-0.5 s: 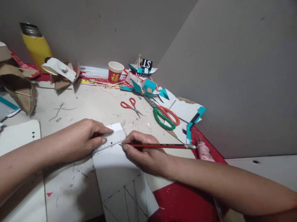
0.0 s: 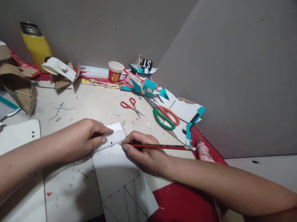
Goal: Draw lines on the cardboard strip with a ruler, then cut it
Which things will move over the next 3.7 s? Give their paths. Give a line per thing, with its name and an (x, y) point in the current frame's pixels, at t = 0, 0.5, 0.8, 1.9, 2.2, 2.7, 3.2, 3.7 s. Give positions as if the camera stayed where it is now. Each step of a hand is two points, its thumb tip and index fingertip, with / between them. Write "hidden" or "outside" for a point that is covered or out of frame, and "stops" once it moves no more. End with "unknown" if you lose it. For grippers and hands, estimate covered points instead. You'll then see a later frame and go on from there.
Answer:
clear plastic ruler: (93, 152) (93, 152) (93, 153) (64, 162) (64, 161) (58, 164) (52, 166) (51, 167)
red and black pencil: (158, 146) (157, 146) (161, 140) (159, 148) (157, 148) stops
right hand: (125, 145)/(125, 149) (125, 145)/(125, 149) (126, 141)/(127, 143) (125, 149)/(127, 152) (123, 149)/(126, 152) (121, 153)/(125, 155) stops

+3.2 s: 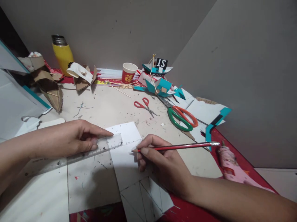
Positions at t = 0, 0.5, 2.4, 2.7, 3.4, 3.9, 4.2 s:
clear plastic ruler: (79, 155) (77, 155) (74, 157) (74, 158) stops
red and black pencil: (175, 147) (175, 147) (193, 155) (200, 146) (166, 143) (162, 155) (161, 155)
left hand: (100, 147)/(111, 139) (97, 150)/(111, 140) (93, 150)/(110, 139) stops
right hand: (138, 149)/(141, 151) (137, 149)/(141, 151) (143, 158)/(141, 159) (144, 149)/(146, 150) (129, 143)/(131, 144) (129, 150)/(126, 151) (129, 150)/(126, 151)

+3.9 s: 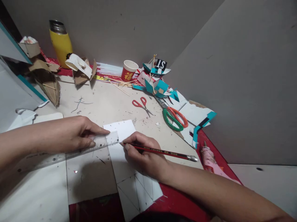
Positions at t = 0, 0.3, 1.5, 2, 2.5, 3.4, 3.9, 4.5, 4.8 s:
clear plastic ruler: (72, 153) (71, 153) hidden (68, 144) (75, 129) (97, 153) (137, 134) (153, 144) (148, 142)
red and black pencil: (158, 151) (157, 151) (157, 153) (157, 153) (155, 150) (171, 117) (186, 100) (193, 106) (191, 109)
right hand: (128, 147)/(125, 147) (127, 146)/(124, 147) (126, 146)/(123, 149) (126, 146)/(122, 149) (124, 144)/(120, 144) (132, 109)/(131, 112) (149, 88)/(148, 91) (156, 95)/(154, 97) (155, 98)/(153, 100)

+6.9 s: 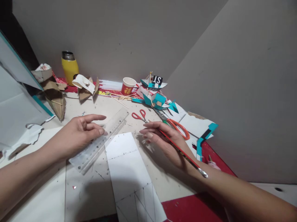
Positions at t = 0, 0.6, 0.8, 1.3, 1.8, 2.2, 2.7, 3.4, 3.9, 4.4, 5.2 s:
clear plastic ruler: (101, 138) (106, 146) (103, 157) (103, 165) (107, 161) (104, 164) (103, 162) (141, 138) (138, 146) (108, 150) (128, 178)
red and black pencil: (175, 146) (168, 136) (166, 136) (162, 135) (164, 136) (156, 125) (164, 126) (168, 116) (200, 114) (177, 111) (167, 154)
left hand: (110, 130)/(106, 119) (113, 141)/(109, 117) (111, 150)/(112, 124) (108, 163)/(113, 127) (116, 151)/(117, 122) (111, 158)/(113, 121) (115, 151)/(118, 124) (104, 118)/(94, 143) (137, 122)/(133, 127) (129, 129)/(131, 128) (129, 160)/(109, 135)
right hand: (147, 133)/(144, 127) (139, 122)/(136, 119) (141, 123)/(138, 122) (140, 126)/(137, 122) (138, 124)/(136, 121) (130, 117)/(128, 117) (130, 118)/(129, 114) (153, 115)/(155, 111) (162, 105)/(161, 100) (144, 101)/(139, 99) (150, 144)/(140, 133)

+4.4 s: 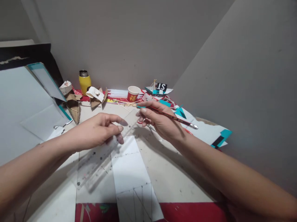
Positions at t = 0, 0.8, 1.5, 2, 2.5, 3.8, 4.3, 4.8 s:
clear plastic ruler: (110, 147) (128, 173) (167, 152) (149, 164) (145, 164) stops
red and black pencil: (168, 117) (163, 155) (182, 170) (160, 185) (153, 184) (157, 180) (158, 182) (158, 183)
left hand: (126, 131)/(129, 130) (128, 157)/(115, 137) (120, 141)/(121, 141) (124, 136)/(126, 137) (125, 146)/(130, 141) (124, 148)/(129, 143) (121, 148)/(129, 143) (120, 148)/(129, 143)
right hand: (139, 109)/(138, 106) (147, 145)/(140, 135) (167, 157)/(160, 141) (149, 171)/(145, 160) (146, 169)/(141, 156) (150, 174)/(147, 169) (150, 174)/(145, 167) (149, 175)/(145, 166)

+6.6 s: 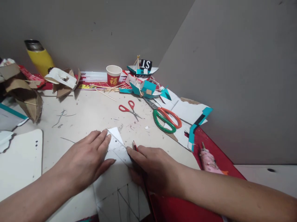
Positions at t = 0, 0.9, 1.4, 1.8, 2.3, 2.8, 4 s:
red and black pencil: (144, 179) (146, 179) (142, 128) (137, 129) (137, 129) (135, 129) (136, 135)
right hand: (133, 169)/(127, 154) (133, 168)/(128, 155) (119, 126)/(113, 127) (116, 132)/(114, 130) (115, 132)/(114, 131) (115, 132)/(113, 132) (119, 138)/(121, 142)

